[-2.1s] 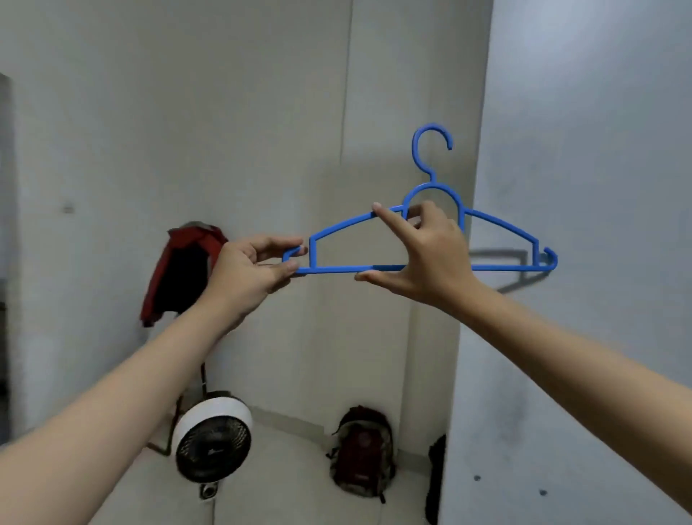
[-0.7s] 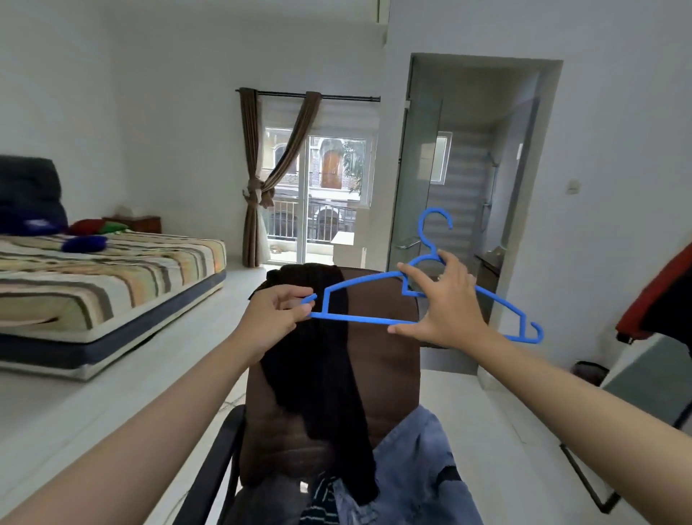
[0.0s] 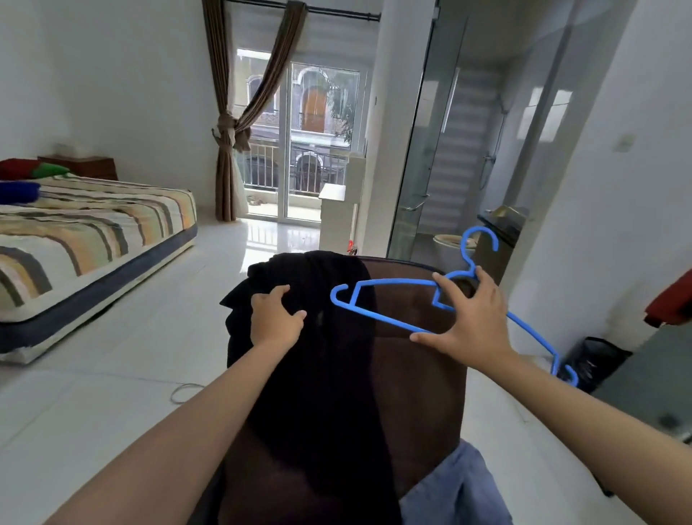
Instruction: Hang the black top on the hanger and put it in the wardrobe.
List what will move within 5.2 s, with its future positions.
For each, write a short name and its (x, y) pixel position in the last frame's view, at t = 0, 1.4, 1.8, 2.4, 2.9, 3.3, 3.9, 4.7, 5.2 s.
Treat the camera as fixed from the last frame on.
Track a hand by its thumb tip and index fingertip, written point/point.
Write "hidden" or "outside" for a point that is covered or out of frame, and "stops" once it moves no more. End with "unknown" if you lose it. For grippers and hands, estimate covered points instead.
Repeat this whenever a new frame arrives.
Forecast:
blue plastic hanger: (460, 303) (422, 304) (419, 306) (426, 307) (424, 309) (421, 311) (449, 284) (518, 224) (530, 212)
black long-sleeved top: (314, 379) (296, 386) (292, 390) (291, 386) (291, 385) (290, 385) (305, 398) (332, 365) (318, 378)
left hand: (302, 308)/(285, 283) (293, 283)/(294, 266) (299, 301)/(299, 276) (311, 258)/(316, 255) (301, 263)/(306, 255) (284, 266)/(285, 272) (322, 257)/(317, 267) (411, 188)/(435, 173) (427, 176)/(459, 154)
right hand: (411, 333)/(437, 273) (384, 335)/(404, 282) (377, 327)/(402, 280) (383, 328)/(409, 281) (381, 333)/(408, 285) (376, 336)/(402, 285) (384, 312)/(420, 249) (434, 267)/(471, 157) (461, 356)/(471, 294)

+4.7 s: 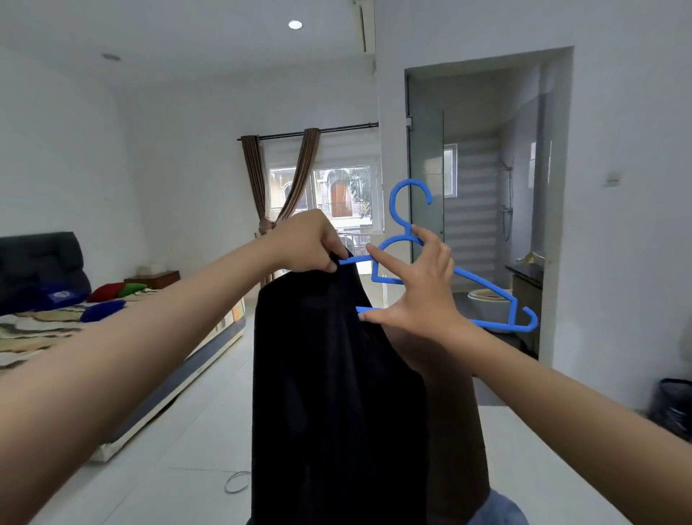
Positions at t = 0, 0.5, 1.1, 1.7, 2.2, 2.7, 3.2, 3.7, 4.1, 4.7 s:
blue plastic hanger: (404, 276) (404, 269) (336, 276) (340, 269) (348, 262) (331, 277) (341, 290) (330, 310) (384, 325) (435, 318)
black long-sleeved top: (330, 401) (319, 414) (319, 420) (337, 420) (346, 417) (347, 427) (340, 431) (341, 448) (379, 460) (421, 461)
left hand: (335, 267)/(350, 255) (341, 259)/(351, 246) (270, 276)/(280, 269) (281, 268)/(286, 263) (290, 269)/(294, 262) (296, 270)/(300, 260) (300, 276)/(304, 271) (292, 294)/(298, 290) (339, 309)/(347, 302) (332, 325)/(341, 306)
right hand: (356, 309)/(368, 244) (375, 361)/(375, 322) (438, 366)/(442, 358) (464, 347)/(461, 349) (469, 343)/(466, 337) (488, 337)/(479, 325) (484, 362)/(488, 367) (478, 360)/(471, 360) (444, 333)/(430, 327) (467, 310)/(460, 302)

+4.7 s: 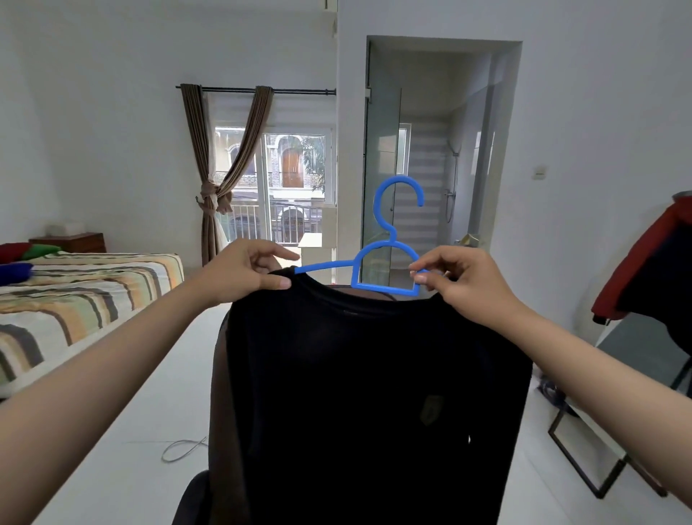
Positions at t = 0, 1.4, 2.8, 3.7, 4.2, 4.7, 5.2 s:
blue plastic hanger: (387, 281) (609, 442) hidden hidden hidden hidden hidden
black long-sleeved top: (368, 406) outside hidden hidden hidden hidden hidden
left hand: (288, 287)/(298, 268) (253, 338)/(246, 340) unknown
right hand: (416, 275)/(410, 267) (537, 408)/(545, 221) unknown

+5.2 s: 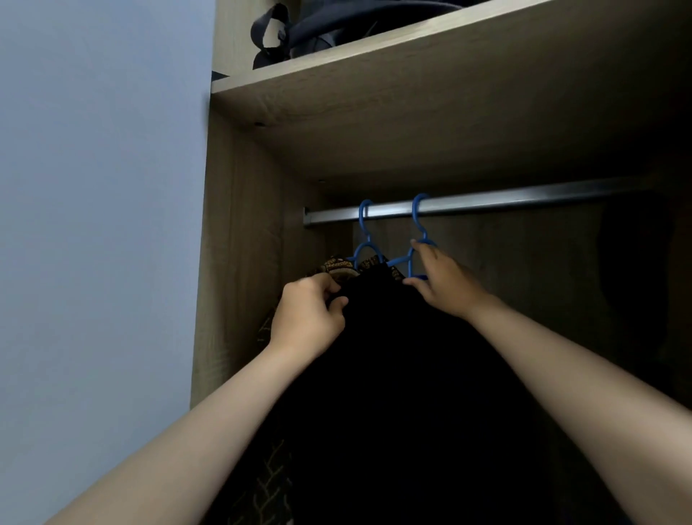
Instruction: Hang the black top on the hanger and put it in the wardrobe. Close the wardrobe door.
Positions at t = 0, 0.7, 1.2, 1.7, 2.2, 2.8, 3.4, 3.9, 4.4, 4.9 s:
black long-sleeved top: (416, 406) outside outside outside outside hidden hidden hidden hidden hidden
white wardrobe door: (103, 249) (103, 249) hidden hidden hidden (431, 459) (401, 469) outside outside hidden
right hand: (406, 276)/(411, 239) (101, 454)/(122, 351) unknown

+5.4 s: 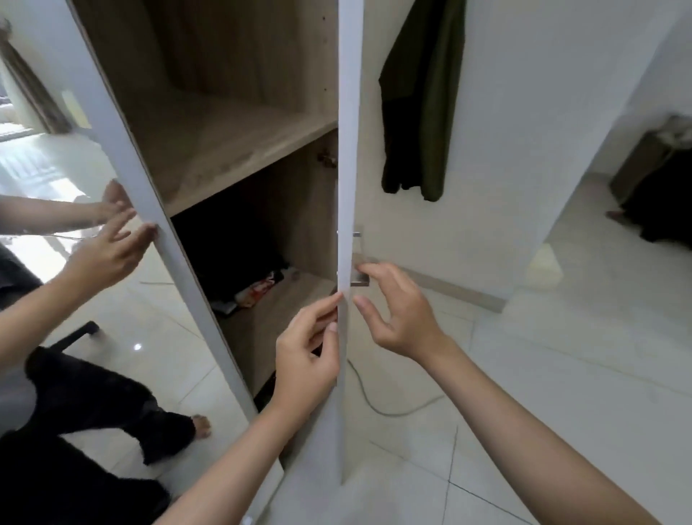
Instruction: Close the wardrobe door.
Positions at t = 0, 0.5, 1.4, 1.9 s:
white wardrobe door: (348, 217) (436, 150) (451, 83) (442, 91)
left hand: (334, 324)/(341, 295) (442, 282)/(447, 246) (475, 185)/(486, 124) (474, 181)/(485, 129)
right hand: (358, 291)/(361, 262) (471, 254)/(505, 209) (504, 173)/(552, 118) (513, 171)/(551, 127)

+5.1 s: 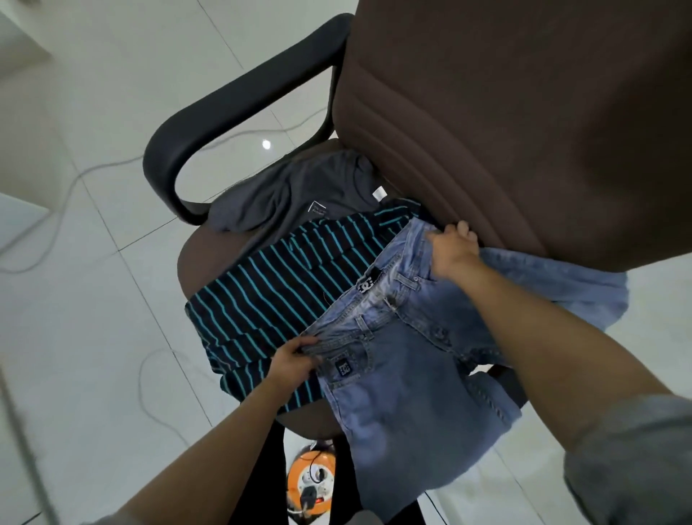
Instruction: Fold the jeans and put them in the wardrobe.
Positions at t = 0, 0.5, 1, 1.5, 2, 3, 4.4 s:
blue jeans: (443, 341) (433, 358) (399, 383) outside hidden hidden hidden
left hand: (319, 362)/(317, 348) (326, 363)/(322, 341) (279, 339)/(271, 303) unknown
right hand: (437, 263)/(431, 236) (432, 266)/(405, 238) (485, 280)/(490, 205) unknown

